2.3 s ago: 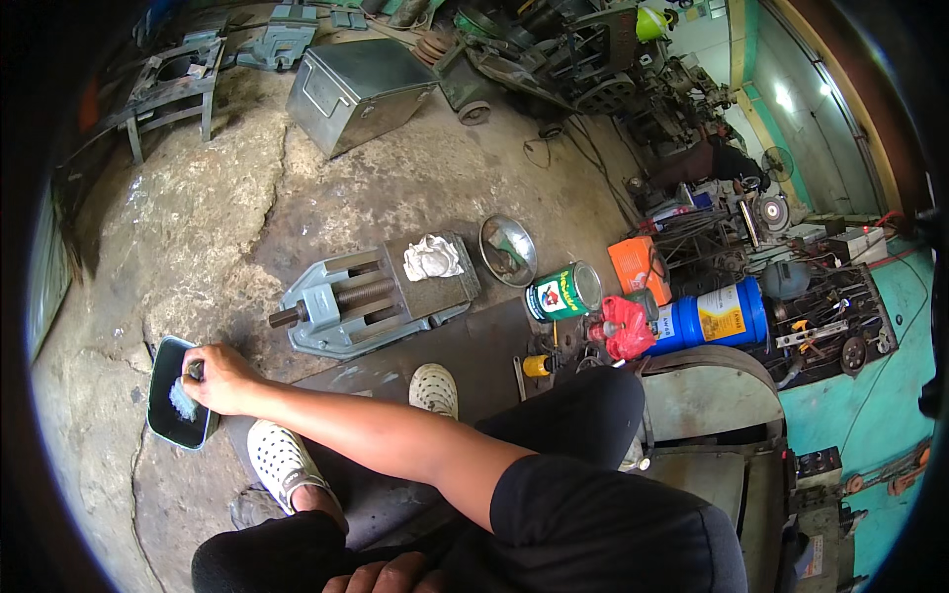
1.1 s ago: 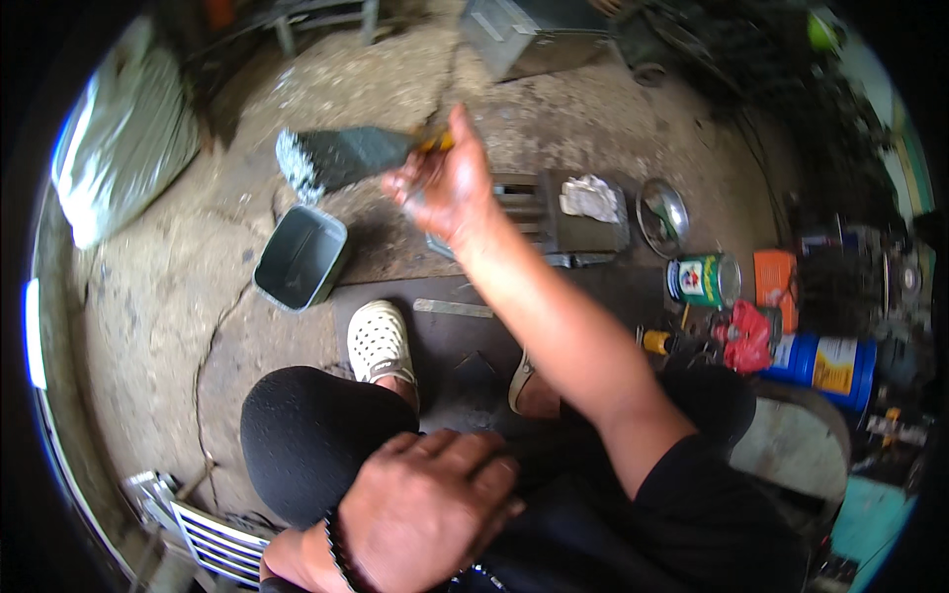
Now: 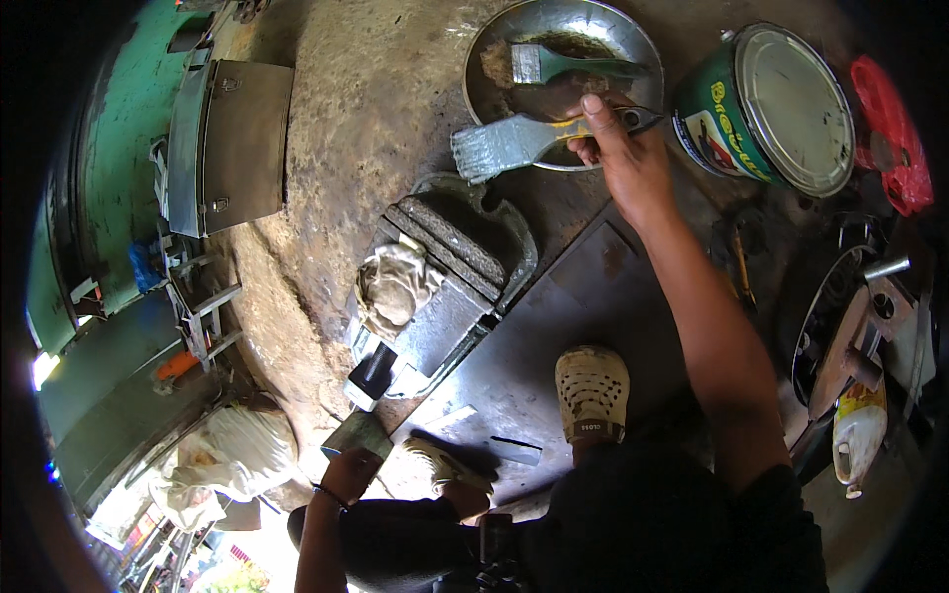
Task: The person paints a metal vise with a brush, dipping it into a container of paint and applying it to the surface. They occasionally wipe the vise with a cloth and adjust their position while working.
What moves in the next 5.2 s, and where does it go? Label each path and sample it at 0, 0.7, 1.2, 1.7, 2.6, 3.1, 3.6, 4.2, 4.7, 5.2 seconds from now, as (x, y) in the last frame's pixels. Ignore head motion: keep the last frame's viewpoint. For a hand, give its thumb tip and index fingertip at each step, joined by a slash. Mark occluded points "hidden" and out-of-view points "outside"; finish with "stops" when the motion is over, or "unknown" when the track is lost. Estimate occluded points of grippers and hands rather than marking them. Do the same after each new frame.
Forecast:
paintbrush with yellow and black handle: (549, 133) (500, 134) (500, 139) (508, 145) (500, 139) (478, 158) (498, 169) (560, 174) (538, 206) (550, 280)
stained white cloth: (396, 286) (396, 286) (396, 286) (396, 286) (396, 286) (396, 286) (396, 286) (302, 362) (318, 549) (339, 541)
left hand: (381, 462)/(375, 460) (398, 472)/(400, 471) (412, 473)/(413, 472) (428, 474)/(429, 473) (455, 493)/(453, 488) (459, 483)/(458, 477) (439, 444)/(429, 429) (309, 386)/(301, 371) (325, 561)/(321, 558) (341, 550)/(340, 551)
right hand: (584, 98)/(572, 110) (501, 116)/(513, 124) (497, 121)/(512, 128) (514, 117)/(527, 140) (506, 108)/(520, 120) (474, 140)/(492, 146) (496, 145)/(517, 154) (594, 147)/(589, 164) (544, 196)/(556, 194) (543, 278)/(555, 274)

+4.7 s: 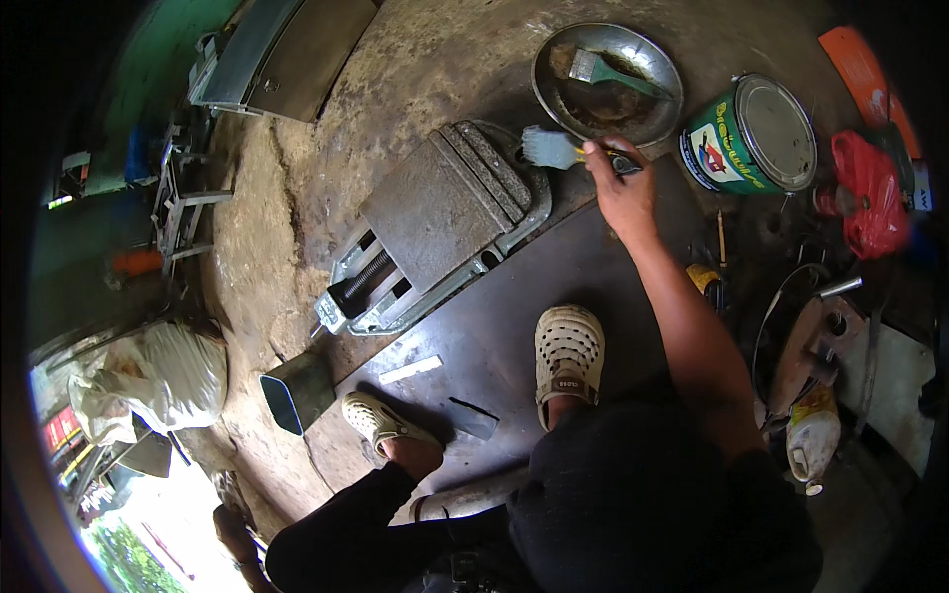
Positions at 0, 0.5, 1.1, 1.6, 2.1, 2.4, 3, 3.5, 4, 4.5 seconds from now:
paintbrush with yellow and black handle: (575, 154) (569, 217) (575, 218) (512, 120) (547, 147) (567, 170) (495, 89) (589, 184) (519, 105) (553, 136)
stained white cloth: (230, 492) (256, 489) (262, 496) (257, 495) (259, 507) (262, 507) (264, 509) (262, 505) stops
left hand: (235, 508)/(230, 505) (255, 500)/(253, 502) (261, 506)/(261, 513) (257, 504)/(256, 514) (257, 509)/(255, 518) (264, 510)/(261, 519) (270, 514)/(266, 524) (271, 512)/(265, 521) stops
right hand: (585, 145)/(590, 151) (564, 212)/(573, 214) (575, 212)/(584, 214) (500, 120)/(512, 109) (529, 141)/(533, 130) (558, 168)/(562, 156) (480, 77)/(496, 69) (579, 185)/(585, 176) (508, 102)/(518, 94) (539, 127)/(550, 123)

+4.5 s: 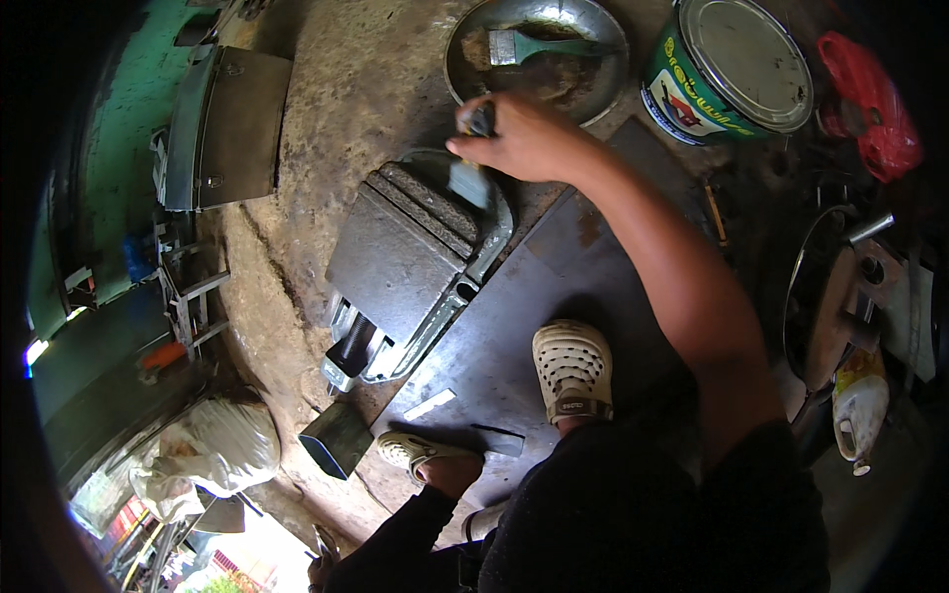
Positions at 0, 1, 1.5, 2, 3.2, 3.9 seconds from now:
paintbrush with yellow and black handle: (474, 151) (450, 112) (525, 170) (443, 128) (549, 176) (544, 187)
right hand: (452, 150)/(470, 136) (443, 95)/(459, 90) (518, 145)/(534, 158) (436, 114)/(456, 106) (567, 164)/(564, 180) (558, 170)/(556, 187)

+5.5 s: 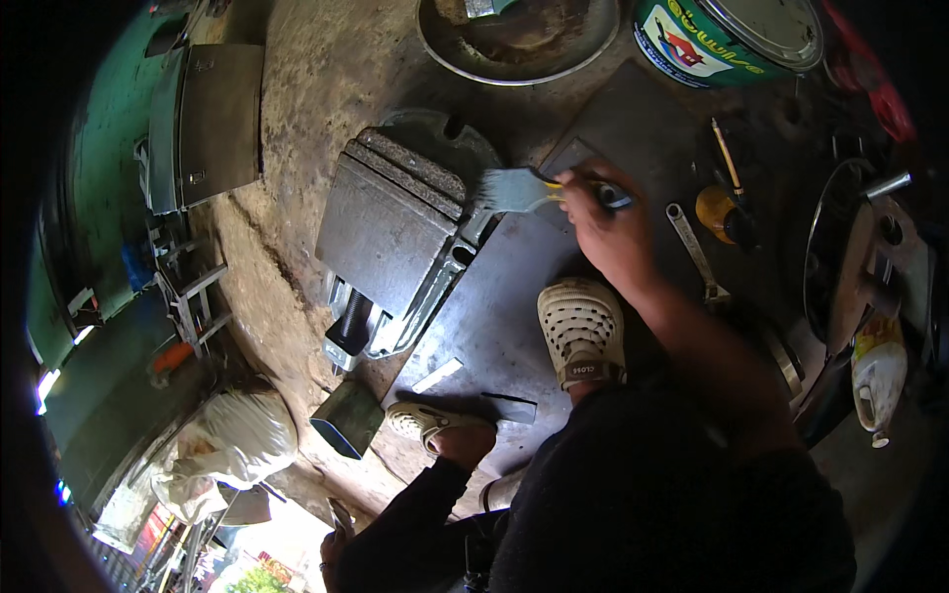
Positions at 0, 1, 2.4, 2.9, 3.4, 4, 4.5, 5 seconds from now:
paintbrush with yellow and black handle: (547, 190) (526, 182) (540, 199) (553, 199) (546, 197) (492, 113) (452, 107) (485, 124)
right hand: (562, 181)/(569, 193) (522, 168)/(539, 175) (556, 210)/(553, 196) (569, 204)/(562, 194) (564, 204)/(563, 194) (508, 108)/(503, 103) (469, 95)/(465, 100) (505, 112)/(495, 119)

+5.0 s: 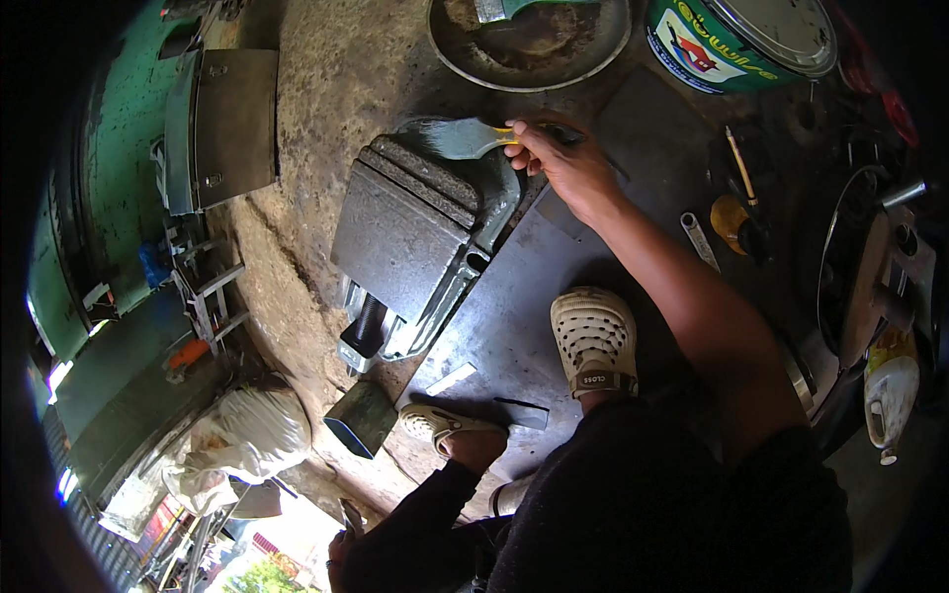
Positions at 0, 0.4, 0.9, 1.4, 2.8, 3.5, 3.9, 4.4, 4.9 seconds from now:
paintbrush with yellow and black handle: (497, 136) (529, 155) (567, 193) (583, 172) (568, 196) (559, 209) (591, 227) hidden (220, 451)
stained white cloth: (350, 517) (352, 517) (352, 517) (352, 518) (352, 516) (354, 516) (303, 498) (336, 577) outside
left hand: (353, 530)/(352, 535) (357, 531)/(355, 535) (358, 534)/(359, 539) (358, 533)/(359, 536) (354, 530)/(357, 534) (354, 526)/(358, 533) (311, 512)/(318, 511) (343, 592)/(326, 584) outside/(403, 587)
right hand: (516, 124)/(507, 131) (551, 143)/(541, 146) (591, 191)/(579, 185) (612, 174)/(603, 169) (598, 186)/(590, 188) (588, 201)/(582, 206) (632, 175)/(619, 164) unknown

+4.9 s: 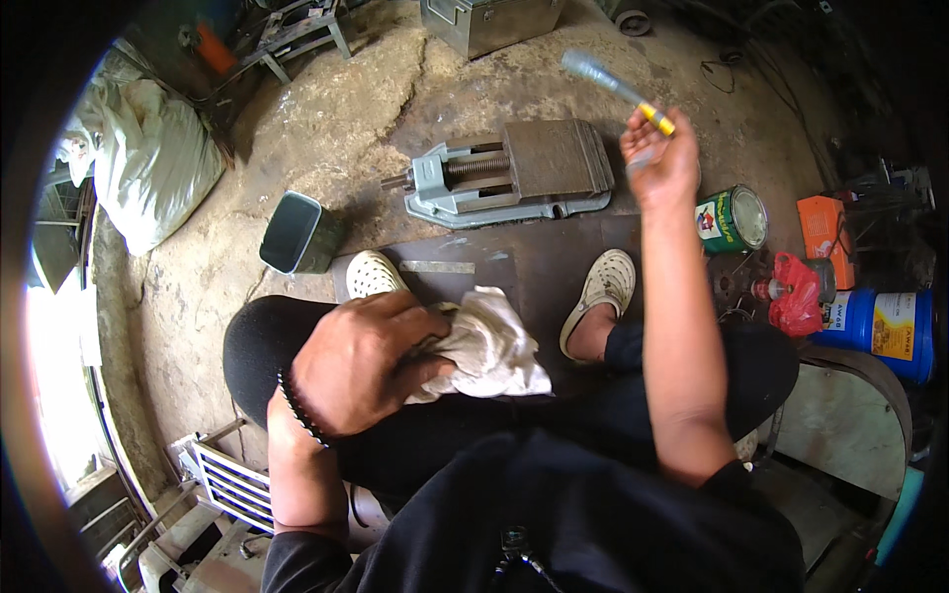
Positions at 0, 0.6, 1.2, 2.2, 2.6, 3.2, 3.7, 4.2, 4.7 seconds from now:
paintbrush with yellow and black handle: (629, 93) (530, 216) (516, 248) (512, 229) (482, 215) (304, 223) (297, 226) hidden hidden
stained white cloth: (482, 348) (484, 337) (486, 351) (466, 347) (487, 344) (385, 297) (368, 263) (655, 147) (692, 252)
left hand: (445, 367)/(439, 329) (452, 357)/(448, 321) (462, 369)/(455, 331) (441, 363)/(435, 331) (446, 366)/(442, 326) (369, 345)/(353, 313) (361, 329)/(330, 297) (587, 143)/(575, 133) (522, 199)/(517, 196)
right hand: (675, 112)/(650, 108) (537, 209)/(528, 210) (521, 239)/(512, 241) (511, 215)/(500, 224) (501, 204)/(479, 211) (311, 214)/(315, 219) (342, 200)/(345, 209) (719, 130)/(689, 115) (714, 218)/(698, 210)

